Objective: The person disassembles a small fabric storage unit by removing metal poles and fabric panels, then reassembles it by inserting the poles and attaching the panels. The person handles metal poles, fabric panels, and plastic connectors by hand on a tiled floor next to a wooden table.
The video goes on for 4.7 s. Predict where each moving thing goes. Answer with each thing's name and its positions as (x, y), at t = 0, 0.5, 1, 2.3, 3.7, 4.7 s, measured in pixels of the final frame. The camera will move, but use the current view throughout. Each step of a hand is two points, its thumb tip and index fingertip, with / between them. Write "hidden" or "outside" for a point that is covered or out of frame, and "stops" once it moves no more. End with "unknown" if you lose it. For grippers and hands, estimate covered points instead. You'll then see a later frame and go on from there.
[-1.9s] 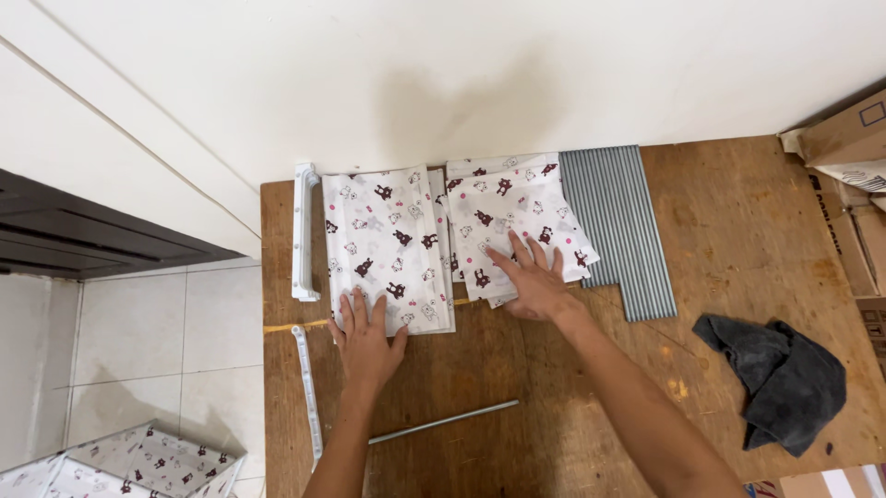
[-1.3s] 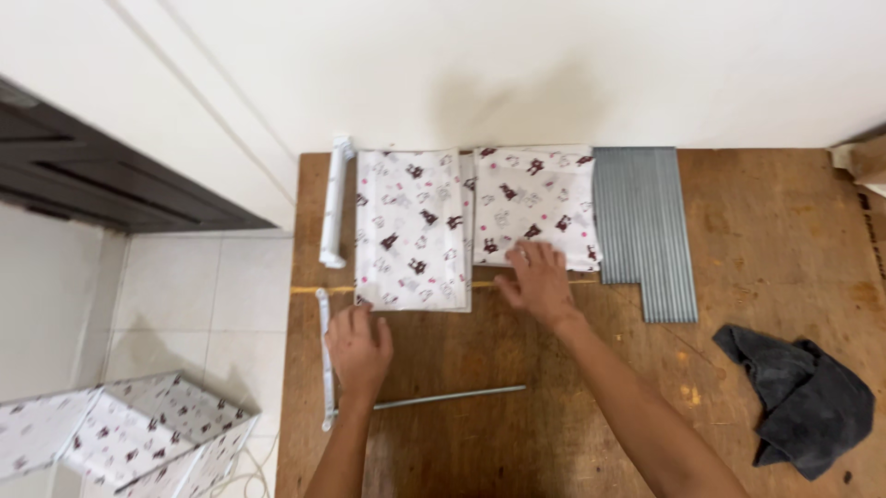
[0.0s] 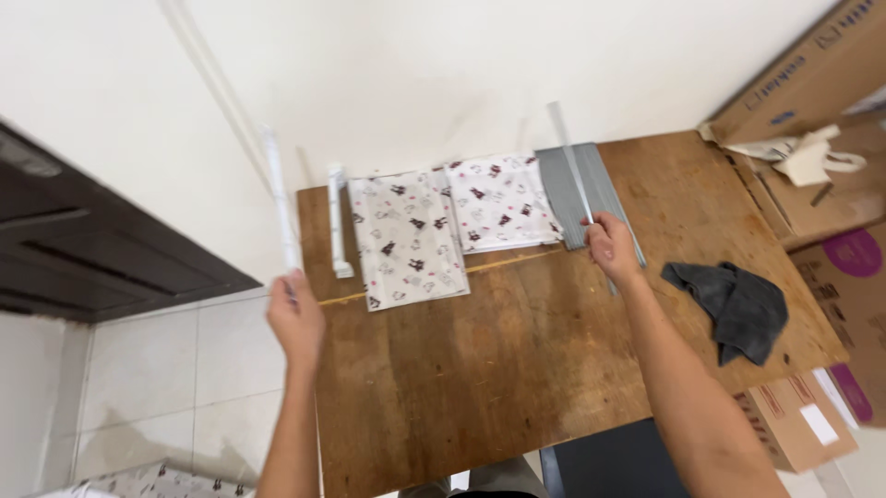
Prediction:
white plastic connector bar: (282, 210) (454, 250) (475, 236) (301, 234) (236, 316) hidden
grey metal pole: (581, 196) (632, 213) (611, 221) hidden hidden hidden
left hand: (294, 276)/(305, 292) (450, 292)/(449, 306) (469, 291)/(468, 305) (308, 279)/(302, 283) outside outside
right hand: (588, 227)/(581, 225) (646, 263)/(644, 249) (622, 258)/(615, 243) (502, 271)/(503, 260) outside outside/(208, 497)

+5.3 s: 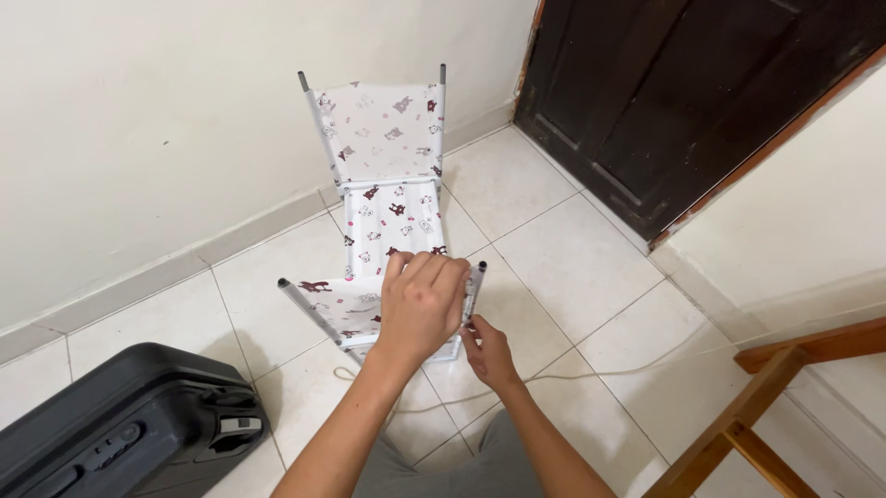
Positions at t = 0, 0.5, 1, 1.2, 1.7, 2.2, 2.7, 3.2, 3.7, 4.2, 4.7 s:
bear-print fabric panel: (374, 304) (344, 226) (310, 46) (406, 70) (409, 142) (398, 234) (401, 273) stops
bear-print fabric panel: (382, 133) (382, 133) (382, 133) (382, 133) (382, 133) (382, 133) (382, 133) (366, 117) (344, 79) (323, 38) outside
left hand: (464, 272)/(463, 268) (478, 146)/(476, 148) outside (565, 23)/(562, 18) (351, 138)/(353, 126) (338, 218)/(327, 205) (351, 226)/(330, 213) (331, 130)/(333, 134) (300, 84)/(307, 86) (261, 33)/(276, 33) outside
right hand: (461, 329)/(461, 330) (463, 331)/(462, 327) (518, 230)/(562, 171) (514, 149)/(549, 99) (476, 135)/(470, 135) (451, 227)/(451, 225) (452, 228)/(466, 235) (446, 120)/(442, 123) (433, 66)/(427, 71) (433, 10)/(428, 12) outside

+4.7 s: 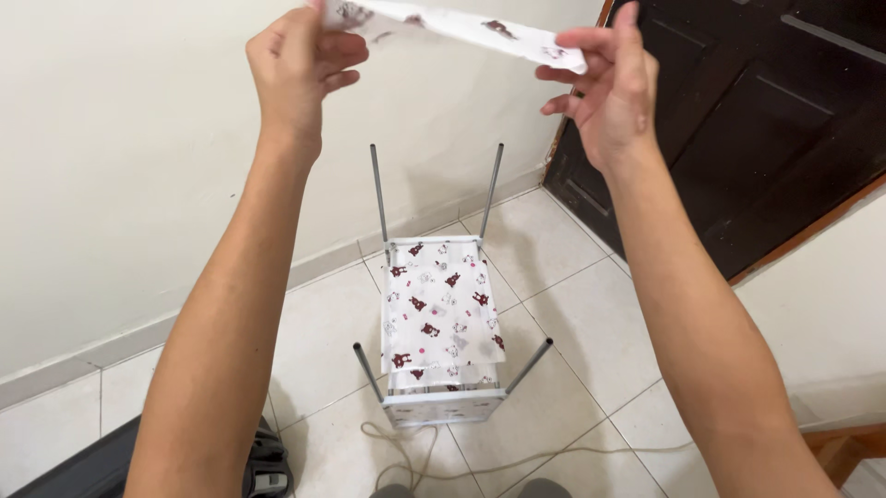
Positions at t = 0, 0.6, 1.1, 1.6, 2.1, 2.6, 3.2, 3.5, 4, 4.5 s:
bear-print fabric panel: (450, 30) (446, 257) (448, 314) stops
grey metal pole: (527, 367) (527, 367) (527, 367) (527, 367) (538, 357) (538, 368) (537, 358) (542, 364) (564, 359) (497, 321)
left hand: (315, 10)/(342, 38) (387, 282)/(381, 287) (395, 337)/(378, 332) (318, 268)/(328, 269) (503, 364)/(504, 342) (504, 390)/(499, 381) (515, 392)/(508, 383) (509, 393)/(505, 384) (514, 389)/(509, 380) (490, 369)/(485, 360)
right hand: (610, 27)/(567, 46) (509, 291)/(510, 290) (505, 330)/(517, 324) (564, 313)/(535, 323) (555, 339)/(527, 342) (538, 349)/(523, 360) (558, 322)/(542, 357) (562, 341)/(531, 364) (598, 316)/(556, 340) (523, 281)/(482, 302)

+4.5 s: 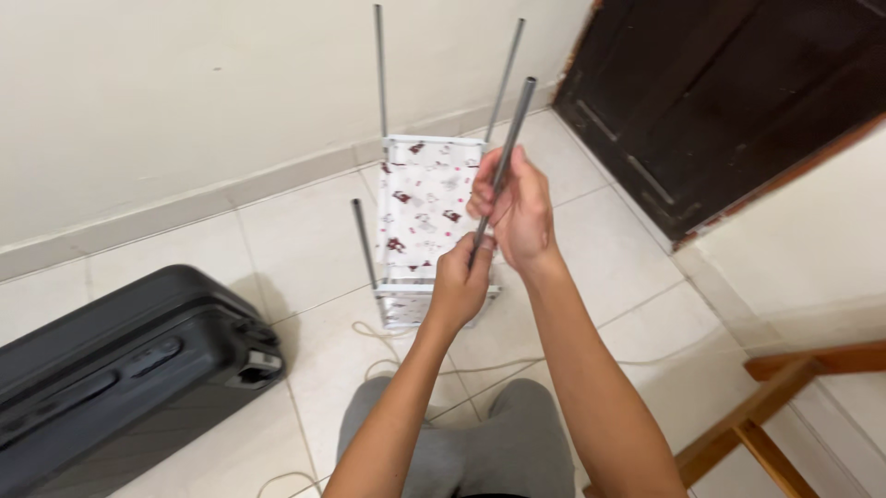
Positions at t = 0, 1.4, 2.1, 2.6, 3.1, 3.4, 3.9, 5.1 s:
grey metal pole: (501, 173) (384, 232) (385, 221) (381, 123) (365, 81) (349, 102) (363, 130) (365, 117)
grey metal pole: (365, 243) (365, 268) (385, 273) (313, 210) (360, 137) (352, 120) (368, 142) (370, 128)
left hand: (487, 247)/(483, 241) (402, 296)/(398, 288) (405, 294)/(402, 288) (362, 220)/(381, 217) (387, 185)/(395, 212) (388, 172)/(391, 187) (392, 174)/(380, 174) (402, 186)/(399, 200)
right hand: (531, 140)/(487, 163) (397, 229)/(398, 262) (408, 209)/(396, 245) (393, 102)/(379, 112) (377, 88)/(364, 100) (353, 96)/(344, 119) (374, 63)/(366, 76) (380, 66)/(371, 88)

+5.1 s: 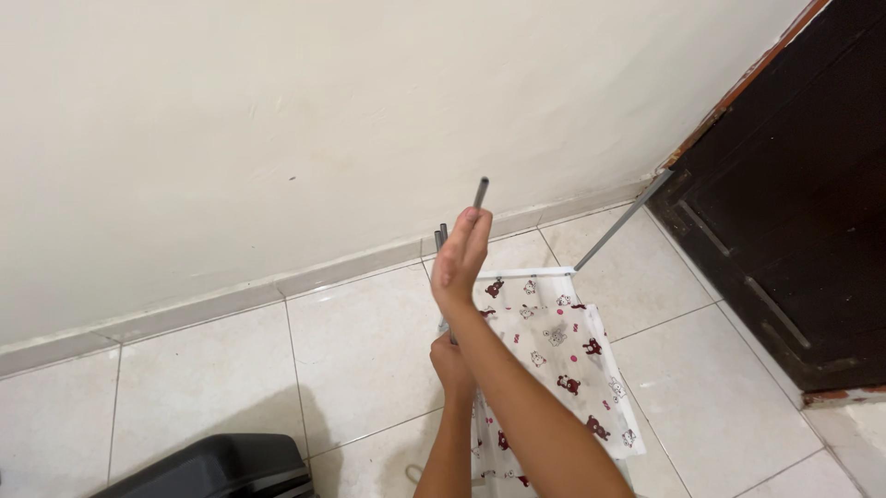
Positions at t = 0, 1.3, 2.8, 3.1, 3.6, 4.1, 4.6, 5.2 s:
grey metal pole: (442, 256) (508, 289) (550, 271) (524, 252) (545, 279) (550, 296) (538, 282) (597, 384)
grey metal pole: (442, 256) (481, 302) (550, 271) (524, 252) (545, 279) (550, 296) (527, 290) (597, 384)
grey metal pole: (469, 225) (538, 307) (552, 271) (526, 252) (546, 279) (552, 296) (541, 283) (602, 389)
grey metal pole: (622, 221) (622, 221) (599, 231) (600, 234) (602, 236) (629, 236) (628, 268) (600, 387)
left hand: (477, 329)/(471, 343) (507, 342)/(528, 375) (538, 286)/(531, 283) (532, 274)/(519, 302) (535, 305)/(515, 297) (544, 312)/(518, 300) (556, 291)/(568, 297) (601, 417)/(605, 396)
right hand: (476, 214)/(456, 231) (538, 301)/(527, 287) (592, 228)/(574, 229) (604, 230)/(583, 239) (617, 224)/(592, 257) (648, 191)/(617, 230) (642, 224)/(624, 228) (568, 402)/(574, 408)

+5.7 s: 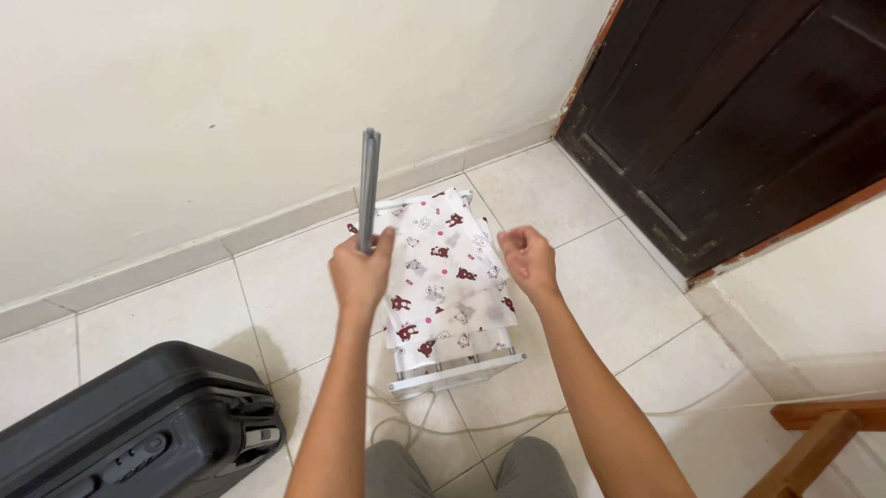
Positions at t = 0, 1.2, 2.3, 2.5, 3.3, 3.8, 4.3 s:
bear-print fabric panel: (436, 273) (593, 238) hidden hidden hidden hidden hidden
grey metal pole: (368, 201) (442, 197) hidden hidden hidden hidden hidden
grey metal pole: (368, 201) (442, 197) hidden hidden hidden hidden hidden
grey metal pole: (368, 201) (442, 197) hidden hidden hidden hidden hidden
grey metal pole: (368, 201) (442, 197) hidden hidden hidden hidden hidden
left hand: (393, 237)/(386, 255) (489, 269)/(474, 247) unknown
right hand: (498, 236)/(506, 241) (657, 282)/(648, 280) unknown

